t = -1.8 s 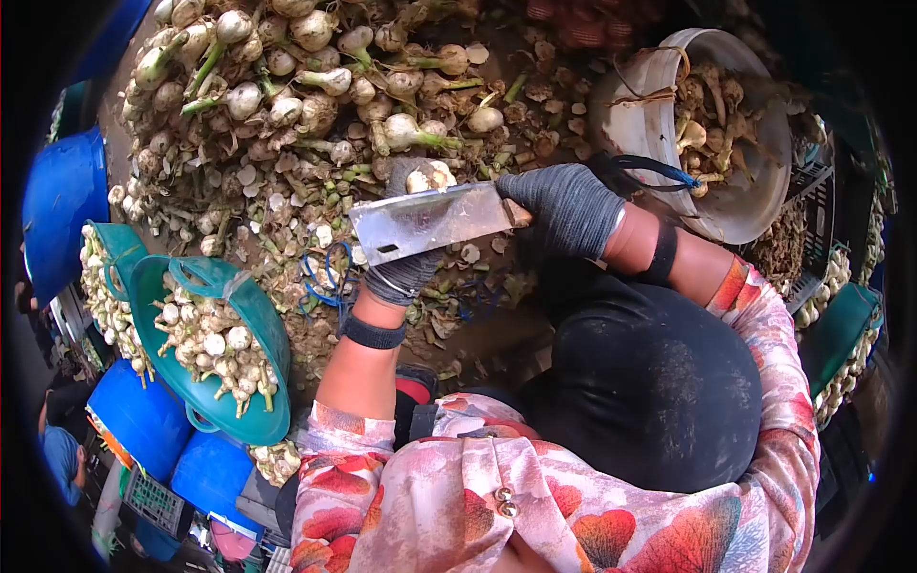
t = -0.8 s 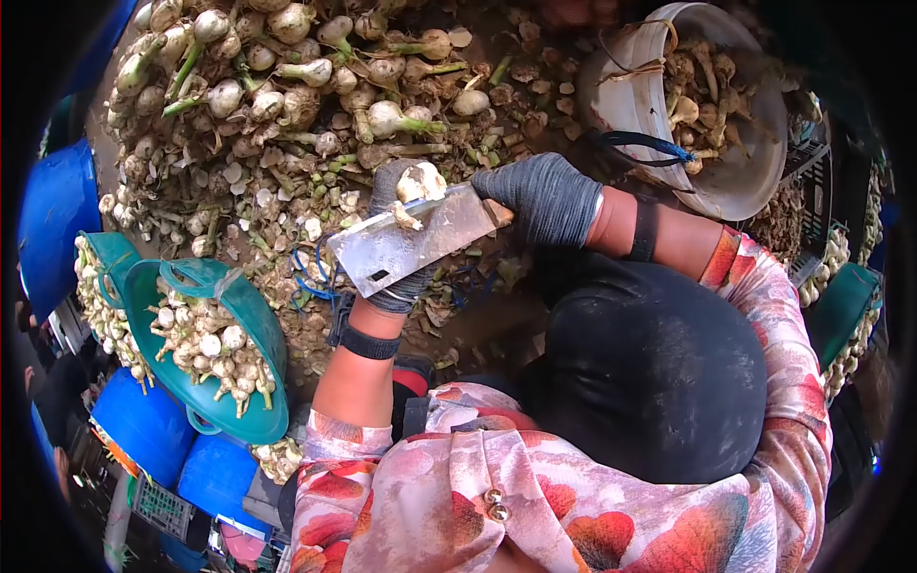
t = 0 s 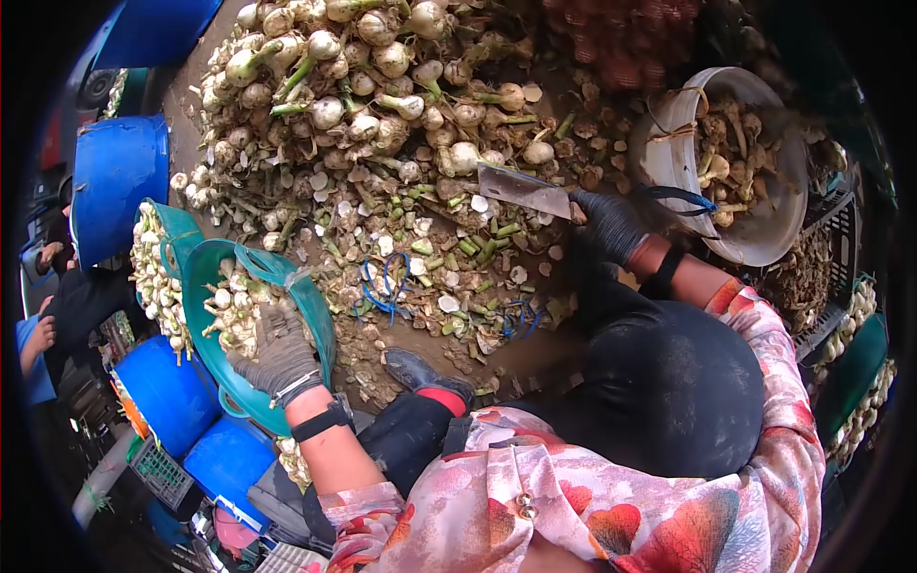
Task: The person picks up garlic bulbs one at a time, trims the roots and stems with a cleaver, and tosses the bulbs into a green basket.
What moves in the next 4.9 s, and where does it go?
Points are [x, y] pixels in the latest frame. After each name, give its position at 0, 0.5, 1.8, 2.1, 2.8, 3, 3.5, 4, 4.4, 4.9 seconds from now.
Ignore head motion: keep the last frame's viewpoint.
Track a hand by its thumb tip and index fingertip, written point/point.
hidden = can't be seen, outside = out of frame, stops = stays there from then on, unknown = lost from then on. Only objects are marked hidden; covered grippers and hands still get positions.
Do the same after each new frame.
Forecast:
steel cleaver: [527, 192] [541, 166] [523, 168] [452, 254] [491, 185] [507, 132] [467, 232] [516, 172] [553, 173] [574, 164]
large white garlic bulb: [463, 158] [463, 158] [456, 227] [443, 211] [465, 232] [496, 218] hidden hidden hidden hidden
left hand: [229, 346]/[260, 311] [453, 133]/[427, 134] [494, 252]/[445, 197] [467, 232]/[445, 190] [503, 258]/[476, 206] [529, 248]/[496, 183] [493, 226]/[485, 201] [310, 242]/[285, 227] [450, 149]/[431, 134] [539, 121]/[530, 99]
right hand: [575, 224]/[566, 199] [577, 212]/[573, 189] [556, 209]/[549, 178] [531, 237]/[516, 219] [554, 215]/[545, 198] [526, 208]/[525, 198] [540, 247]/[527, 211] [555, 215]/[558, 196] [583, 218]/[588, 196] [592, 216]/[601, 193]

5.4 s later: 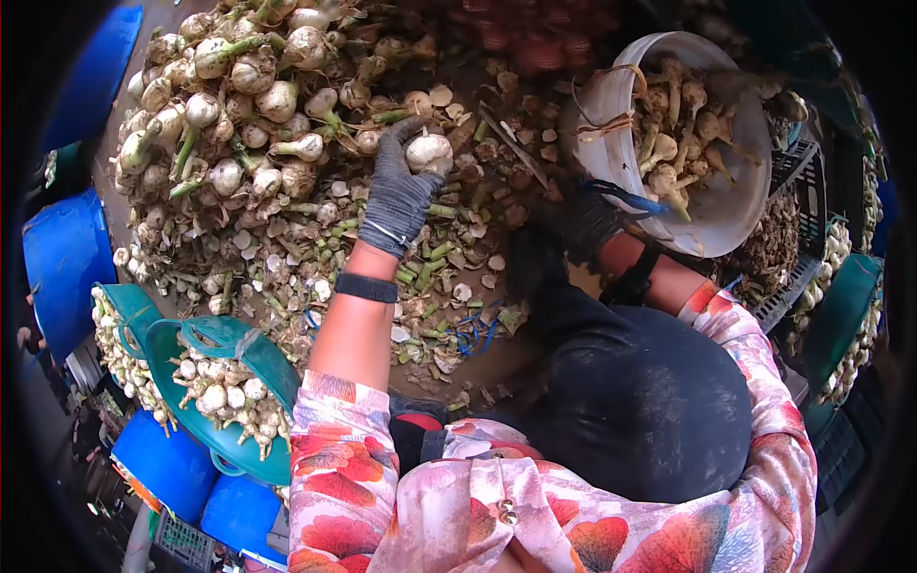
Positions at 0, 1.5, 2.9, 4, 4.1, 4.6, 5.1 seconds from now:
steel cleaver: [516, 148] [397, 293] [411, 288] [405, 230] [439, 201] [431, 195] [423, 189]
round white garlic bulb: [428, 153] [395, 256] [412, 250] [378, 265] [274, 327] hidden hidden
left hand: [450, 156]/[430, 124] [416, 276]/[392, 236] [441, 260]/[405, 234] [377, 279]/[367, 261] [290, 330]/[277, 316] [395, 446]/[397, 365] [529, 274]/[511, 251]
right hand: [531, 208]/[543, 177] [474, 283]/[459, 263] [497, 276]/[471, 247] [485, 252]/[478, 231] [493, 237]/[493, 214] [447, 250]/[457, 219] [461, 248]/[471, 229]

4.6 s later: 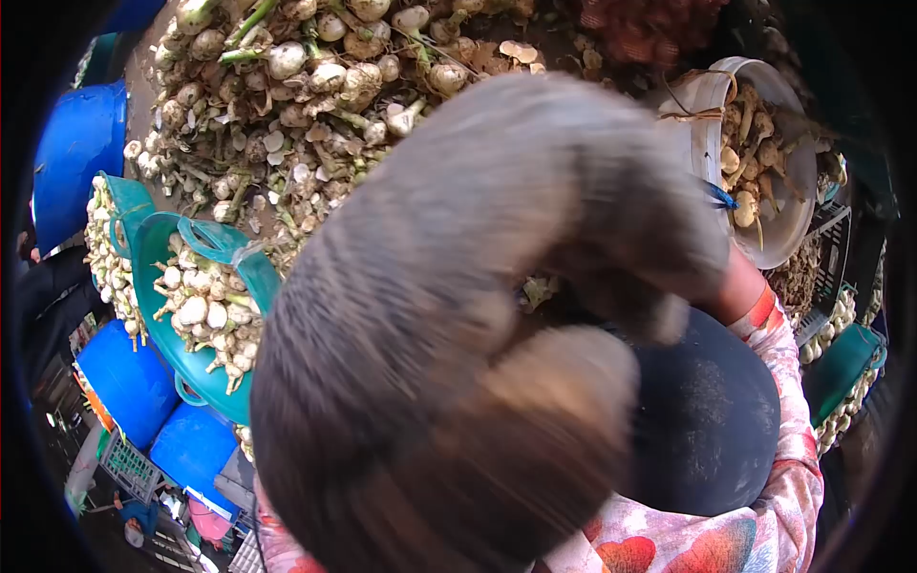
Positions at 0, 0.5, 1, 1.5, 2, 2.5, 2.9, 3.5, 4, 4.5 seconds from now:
steel cleaver: [514, 129] [512, 118] [529, 127] [546, 172] [503, 155] [515, 75] [518, 92] [461, 214] [526, 130] [470, 201]
small garlic bulb with pale stem: [401, 122] [401, 122] [406, 120] [412, 117] [450, 141] [502, 179] [491, 151] [479, 162] [443, 176] hidden
left hand: [566, 330]/[553, 227] [616, 222]/[602, 195] [472, 144]/[465, 128] [401, 108]/[415, 102] [486, 163]/[480, 149] [526, 193]/[488, 129] [521, 176]/[493, 125] [514, 209]/[477, 145] [472, 193]/[443, 157] [441, 198]/[464, 187]
right hand: [528, 180]/[538, 157] [540, 185]/[547, 174] [556, 190]/[566, 180] [575, 215]/[587, 186] [579, 200]/[573, 174] [538, 167]/[543, 147] [537, 168]/[537, 160] [561, 219]/[545, 198] [571, 191]/[565, 164] [543, 216]/[539, 195]

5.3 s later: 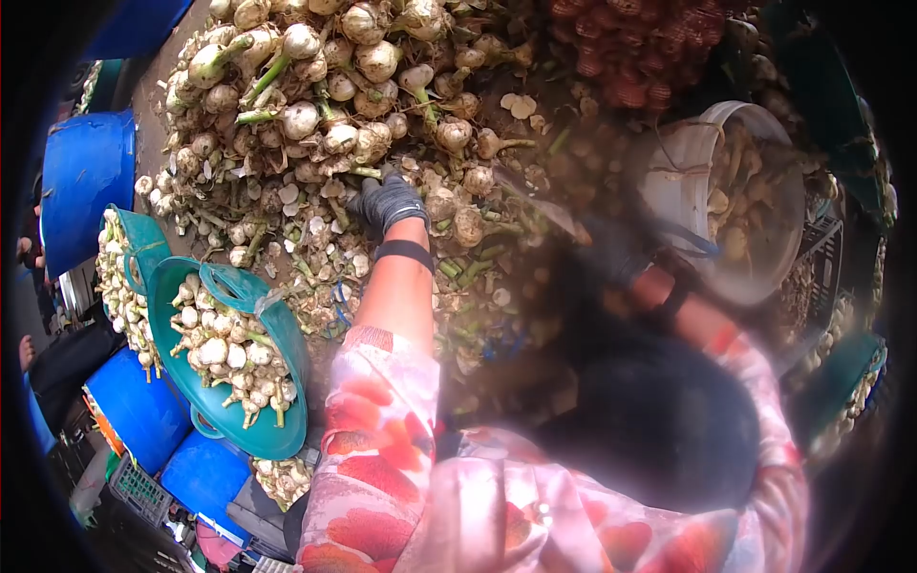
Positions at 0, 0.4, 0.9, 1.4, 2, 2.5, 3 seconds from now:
steel cleaver: [539, 205] [475, 237] [532, 125] [490, 251] [518, 206] [543, 164] [489, 191]
small garlic bulb with green stem: hidden [444, 208] [489, 236] [488, 210] [496, 287] hidden hidden
dirty brownish garlic bulb: hidden hidden hidden hidden [445, 209] [445, 209] [472, 157]
left hand: [385, 170]/[364, 182] [460, 250]/[451, 234] [509, 257]/[483, 213] [499, 232]/[498, 206] [517, 304]/[508, 264] [384, 193]/[385, 190] [482, 177]/[460, 145]
right hand: [576, 246]/[571, 222] [538, 270]/[534, 248] [528, 210]/[532, 224] [569, 266]/[563, 241] [570, 249]/[566, 226] [569, 223]/[575, 198] [551, 228]/[550, 203]

